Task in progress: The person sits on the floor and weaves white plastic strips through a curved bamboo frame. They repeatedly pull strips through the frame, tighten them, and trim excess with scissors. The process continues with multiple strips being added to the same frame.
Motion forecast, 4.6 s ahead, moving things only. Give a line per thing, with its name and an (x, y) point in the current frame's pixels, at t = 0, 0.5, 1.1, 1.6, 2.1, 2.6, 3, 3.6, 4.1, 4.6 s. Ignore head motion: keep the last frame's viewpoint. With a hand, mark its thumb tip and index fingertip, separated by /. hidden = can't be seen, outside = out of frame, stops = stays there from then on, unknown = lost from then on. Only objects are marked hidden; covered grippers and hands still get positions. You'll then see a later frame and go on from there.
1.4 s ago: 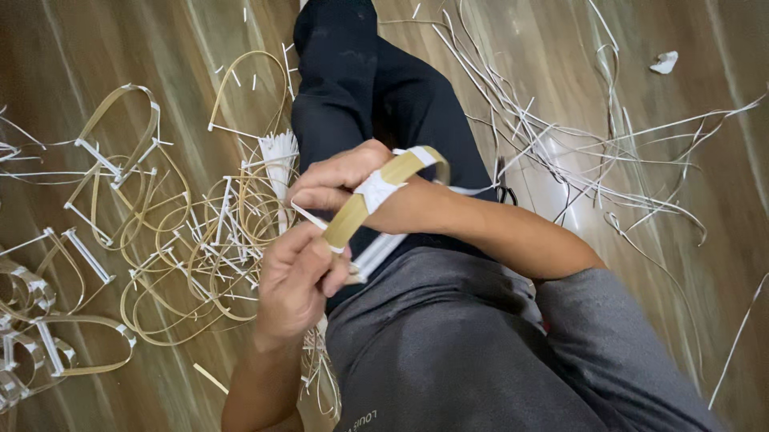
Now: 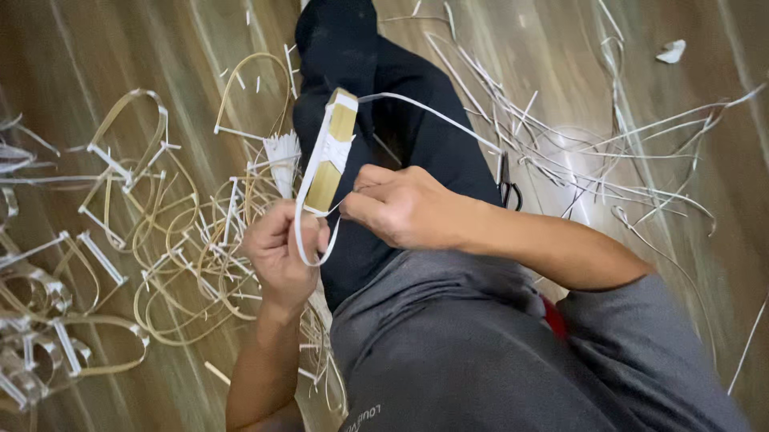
curved bamboo frame with white wrapping: (333, 154) (84, 140) (313, 176) (386, 179) (340, 136) (274, 135) (283, 134) (331, 142) (411, 200) (340, 138)
long white plastic strip: (361, 101) (289, 153) (469, 170) (328, 214) (432, 174) (360, 129) (359, 152) (346, 212) (324, 226) (321, 212)
left hand: (306, 210)/(314, 227) (99, 172)/(113, 186) (293, 235)/(309, 248) (340, 238)/(353, 243) (384, 239)/(374, 234) (304, 201)/(305, 205) (260, 179)/(267, 197) (318, 211)/(314, 224) (351, 248)/(371, 249) (375, 229)/(374, 238)
right hand: (358, 220)/(351, 212) (538, 150)/(540, 156) (334, 227)/(332, 227) (323, 207)/(311, 198) (339, 245)/(331, 221) (347, 235)/(347, 224) (370, 190)/(363, 193) (357, 242)/(347, 203) (323, 212)/(314, 201) (347, 240)/(343, 203)

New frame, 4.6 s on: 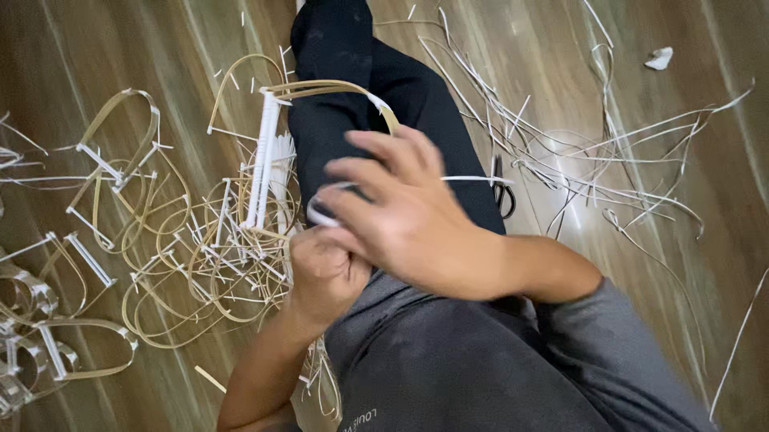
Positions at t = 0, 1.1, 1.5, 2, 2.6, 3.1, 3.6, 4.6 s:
curved bamboo frame with white wrapping: (336, 138) (300, 123) (432, 211) (346, 152) (307, 152) (285, 168) (262, 181) (327, 305)
long white plastic strip: (318, 210) (337, 111) (337, 214) (316, 163) (332, 213) (297, 186) (297, 181) (354, 274)
left hand: (371, 228)/(370, 238) (274, 184)/(284, 207) (365, 250)/(374, 256) (336, 219)/(340, 217) (275, 204)/(287, 207) (245, 207)/(254, 210) (187, 186)/(194, 187) (365, 236)/(343, 222)
right hand: (343, 239)/(341, 201) (399, 180)/(397, 143) (327, 204)/(324, 203) (346, 200)/(324, 139) (349, 229)/(328, 184) (319, 193)/(315, 169) (346, 204)/(344, 165) (380, 219)/(358, 195)

